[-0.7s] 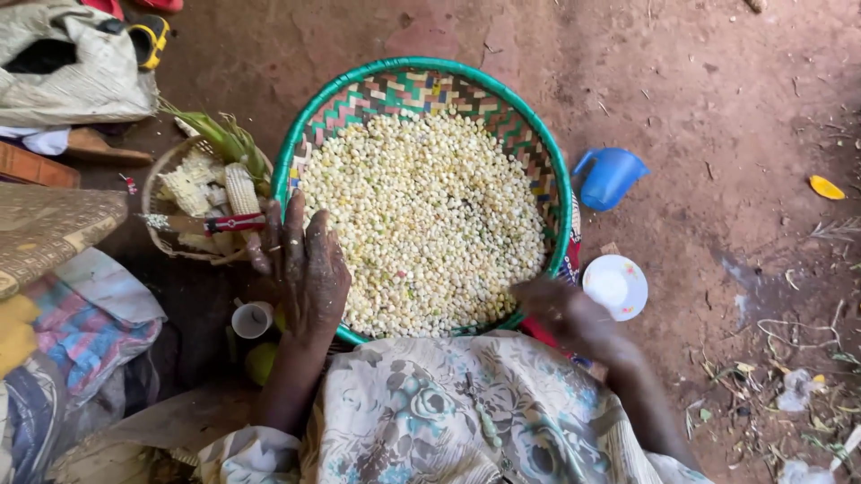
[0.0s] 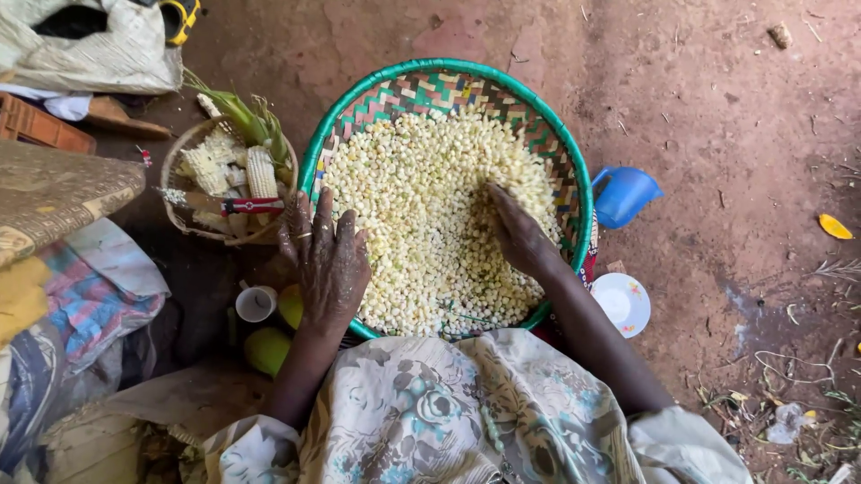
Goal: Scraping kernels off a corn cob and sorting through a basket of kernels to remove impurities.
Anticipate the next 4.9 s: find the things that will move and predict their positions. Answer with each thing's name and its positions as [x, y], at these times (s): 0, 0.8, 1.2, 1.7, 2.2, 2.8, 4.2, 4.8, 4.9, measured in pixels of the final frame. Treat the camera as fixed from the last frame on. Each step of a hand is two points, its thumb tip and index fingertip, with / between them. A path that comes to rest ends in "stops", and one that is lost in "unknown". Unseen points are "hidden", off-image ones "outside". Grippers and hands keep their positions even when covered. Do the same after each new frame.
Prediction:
left hand: [363, 226]/[349, 215] [366, 224]/[351, 215] [347, 217]/[328, 193] [336, 214]/[333, 192] [376, 209]/[368, 190] [431, 236]/[449, 215] [445, 221]/[453, 193] [436, 177]/[450, 158] [427, 167]/[443, 144]
right hand: [495, 217]/[490, 181] [439, 198]/[437, 183] [454, 215]/[453, 215] [414, 224]/[414, 225] [383, 251]/[381, 247] [517, 265]/[517, 261] [641, 282]/[666, 245] [522, 202]/[543, 165] [476, 180]/[498, 153]

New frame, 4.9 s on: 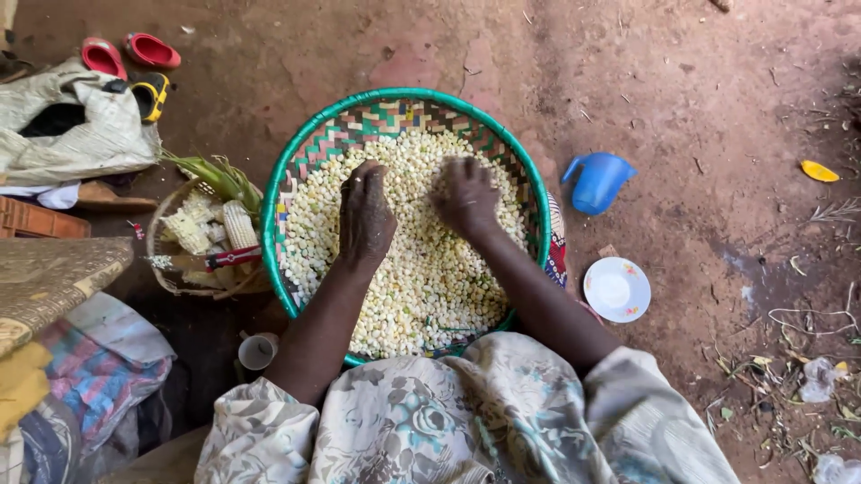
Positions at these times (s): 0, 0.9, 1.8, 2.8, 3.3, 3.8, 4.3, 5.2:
handful of corn kernels: hidden hidden hidden hidden hidden [438, 231] [399, 239] [453, 242]
left hand: [379, 193]/[387, 169] [393, 211]/[394, 204] [423, 224]/[422, 226] [340, 162]/[325, 154] [331, 164]/[319, 156] [371, 188]/[412, 190] [367, 204]/[411, 183] [437, 222]/[436, 204]
right hand: [432, 196]/[447, 167] [443, 179]/[439, 171] [573, 212]/[574, 213] [430, 362]/[398, 357] [443, 266]/[442, 218] [470, 196]/[431, 198] [494, 211]/[468, 179] [489, 211]/[449, 193]

